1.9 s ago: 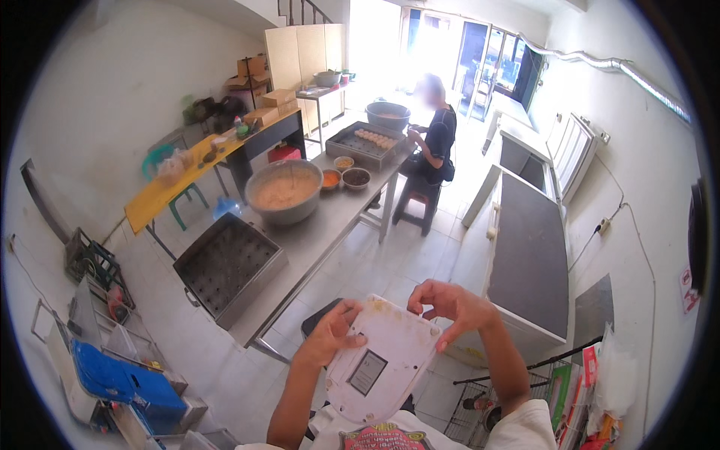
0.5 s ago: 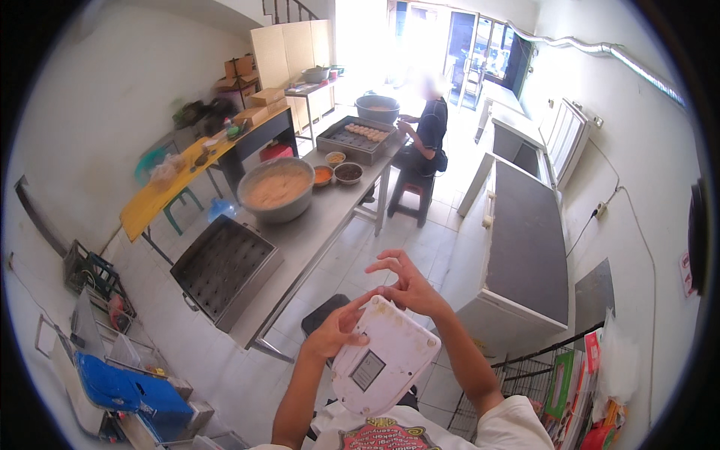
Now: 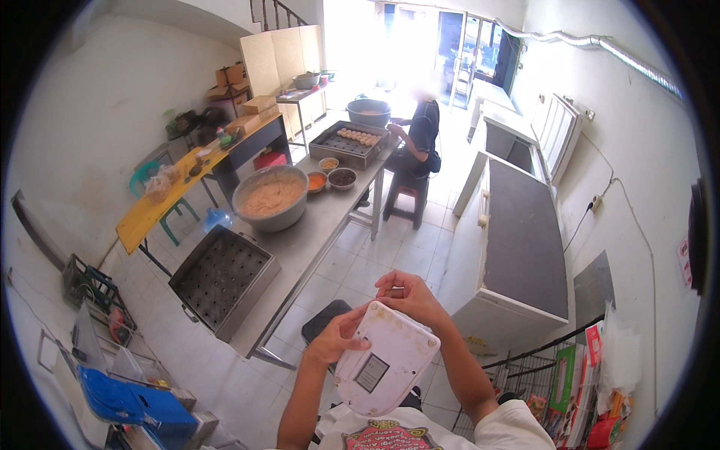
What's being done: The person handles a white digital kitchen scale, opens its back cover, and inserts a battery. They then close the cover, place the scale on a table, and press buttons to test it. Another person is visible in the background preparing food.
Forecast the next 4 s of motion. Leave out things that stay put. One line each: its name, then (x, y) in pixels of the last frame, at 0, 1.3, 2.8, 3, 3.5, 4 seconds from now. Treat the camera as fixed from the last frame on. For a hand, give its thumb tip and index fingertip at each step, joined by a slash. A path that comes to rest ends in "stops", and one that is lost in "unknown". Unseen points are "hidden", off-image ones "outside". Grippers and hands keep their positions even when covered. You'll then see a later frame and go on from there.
white digital kitchen scale: (384, 359) (387, 357) (381, 363) (381, 359) (366, 349) (372, 351)
left hand: (368, 347)/(377, 306) (373, 347)/(382, 315) (363, 350)/(372, 322) (363, 347)/(372, 322) (342, 337)/(352, 308) (353, 340)/(359, 313)
right hand: (381, 301)/(378, 287) (395, 304)/(392, 291) (384, 311)/(381, 293) (387, 310)/(382, 293) (395, 308)/(382, 301) (372, 315)/(363, 312)

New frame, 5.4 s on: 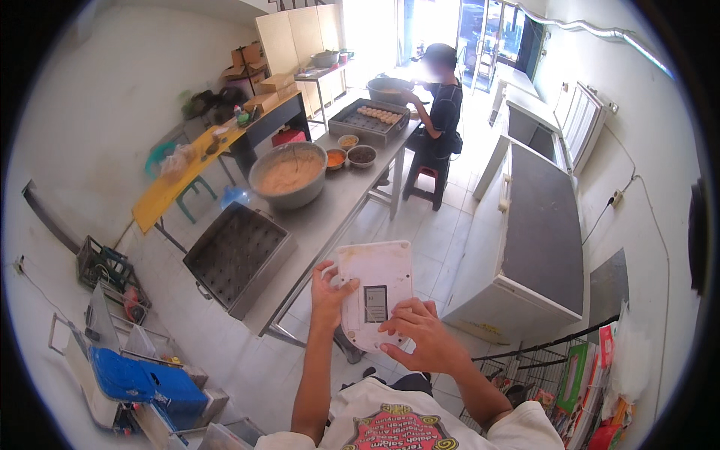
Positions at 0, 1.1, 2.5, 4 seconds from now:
white digital kitchen scale: (376, 295) (409, 249) (399, 256) (411, 195)
left hand: (356, 283)/(331, 262) (376, 276)/(358, 268) (368, 269)/(361, 254) (398, 212)/(380, 208)
right hand: (388, 348)/(389, 334) (426, 282)/(452, 286) (421, 287)/(439, 246) (437, 218)/(425, 186)

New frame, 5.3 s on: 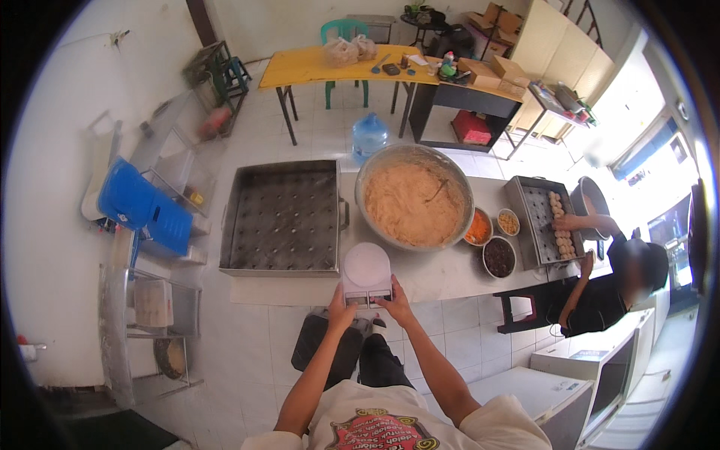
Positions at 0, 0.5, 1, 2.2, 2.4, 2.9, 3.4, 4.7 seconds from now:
white digital kitchen scale: (367, 274) (365, 267) (365, 267) (365, 261) stops
large grey bowl of dough: (414, 199) (414, 199) (416, 198) (429, 203) stops
left hand: (355, 302)/(340, 281) (334, 290)/(326, 269) (309, 277)/(296, 272) (353, 291)/(358, 276) (347, 307)/(347, 288) (300, 387)/(294, 381) (283, 400)/(278, 394) (335, 361)/(327, 355)
right hand: (375, 301)/(391, 275) (429, 271)/(425, 270) (457, 240)/(439, 244) (492, 240)/(476, 241) (436, 284)/(431, 285) (374, 307)/(372, 282) (380, 307)/(375, 278) (365, 265)/(358, 251)

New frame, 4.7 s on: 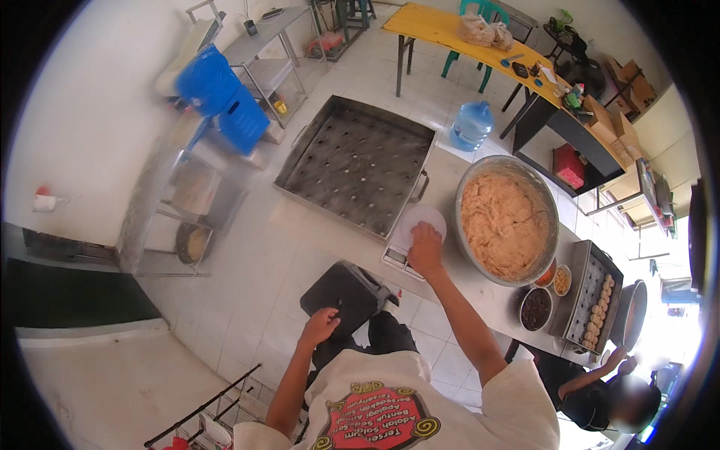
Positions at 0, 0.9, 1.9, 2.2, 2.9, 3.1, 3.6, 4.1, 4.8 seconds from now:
left hand: (339, 320)/(335, 311) (326, 318)/(322, 311) (313, 332)/(309, 328) (325, 324)/(321, 319) (395, 333)/(399, 312) (336, 317)/(336, 293) (204, 347)/(204, 345) (247, 351)/(253, 353) (230, 239)/(234, 245)
right hand: (414, 246)/(414, 229) (424, 251)/(425, 238) (397, 301)/(398, 296) (389, 301)/(391, 297) (372, 291)/(357, 284) (339, 294)/(307, 297) (249, 340)/(255, 326) (255, 338)/(261, 337) (237, 234)/(248, 247)

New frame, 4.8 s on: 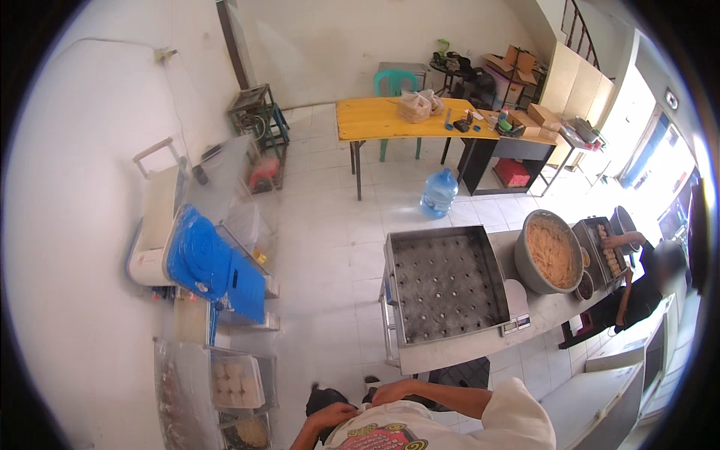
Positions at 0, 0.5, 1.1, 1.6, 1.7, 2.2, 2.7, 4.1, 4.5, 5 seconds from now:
left hand: (359, 415)/(359, 417) (252, 367)/(256, 374) (261, 289)/(267, 295) (305, 201)/(307, 210) (319, 195)/(321, 203) (362, 155)/(362, 161) (406, 152)/(402, 157) (473, 161)/(471, 164) (498, 163)/(497, 165) (505, 134)/(498, 126)
right hand: (368, 406)/(379, 410) (347, 352)/(349, 354) (360, 303)/(358, 317) (376, 271)/(369, 280) (376, 268)/(370, 277) (376, 221)/(383, 221) (444, 214)/(437, 214) (532, 169)/(531, 172) (525, 165)/(525, 169) (524, 138)/(526, 142)

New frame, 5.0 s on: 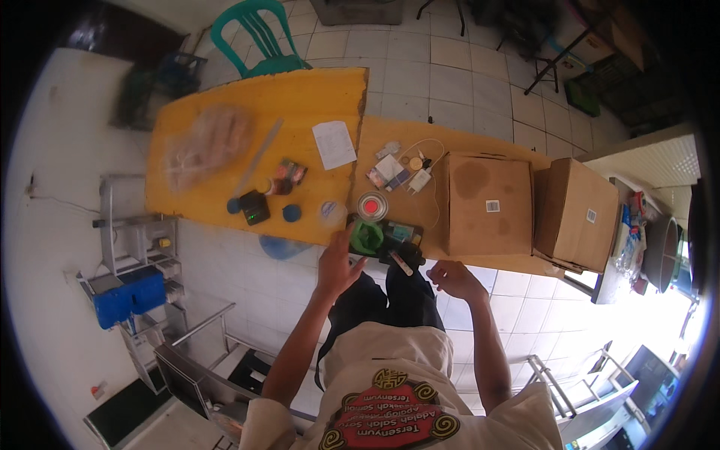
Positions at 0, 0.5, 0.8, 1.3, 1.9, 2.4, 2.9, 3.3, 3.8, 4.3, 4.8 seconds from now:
green plastic container: (367, 236) (367, 236) (367, 236) (365, 233) (322, 254) (312, 274) (354, 243) (357, 236) stops
small teal packet: (402, 232) (402, 232) (402, 232) (402, 232) (402, 232) (402, 232) (402, 232) (414, 215) (402, 233) stops
thin white stick-shaped tool: (402, 263) (402, 263) (402, 263) (402, 263) (402, 263) (402, 263) (402, 263) (402, 263) (402, 263) (383, 264) (386, 267)
left hand: (359, 255)/(350, 227) (357, 243)/(349, 225) (356, 248)/(346, 232) (366, 251)/(356, 224) (337, 268)/(308, 241) (328, 284)/(300, 263) (369, 260)/(343, 233) (333, 288)/(314, 269) (340, 307)/(334, 296) (387, 276)/(381, 251) (386, 268)/(389, 251)
right hand: (430, 273)/(434, 277) (412, 235)/(410, 230) (395, 248)/(391, 240) (417, 247)/(409, 236) (431, 229)/(426, 220) (397, 232)/(392, 224) (415, 236)/(412, 224) (418, 227)/(420, 218) (418, 260)/(418, 234) (404, 273)/(397, 250) (431, 243)/(421, 233)

